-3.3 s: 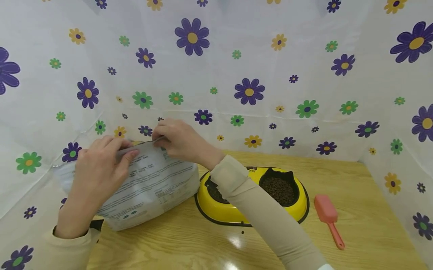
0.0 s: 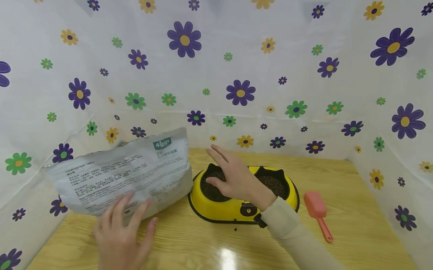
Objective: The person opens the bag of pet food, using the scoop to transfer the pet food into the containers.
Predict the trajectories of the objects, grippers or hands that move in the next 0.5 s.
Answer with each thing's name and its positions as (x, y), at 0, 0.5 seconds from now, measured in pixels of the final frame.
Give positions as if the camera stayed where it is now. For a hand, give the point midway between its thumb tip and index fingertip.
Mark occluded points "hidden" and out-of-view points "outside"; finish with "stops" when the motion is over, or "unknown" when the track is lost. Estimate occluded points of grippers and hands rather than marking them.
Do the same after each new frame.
white pet food bag: (126, 176) (125, 167)
left hand: (152, 202) (149, 189)
right hand: (200, 162) (206, 173)

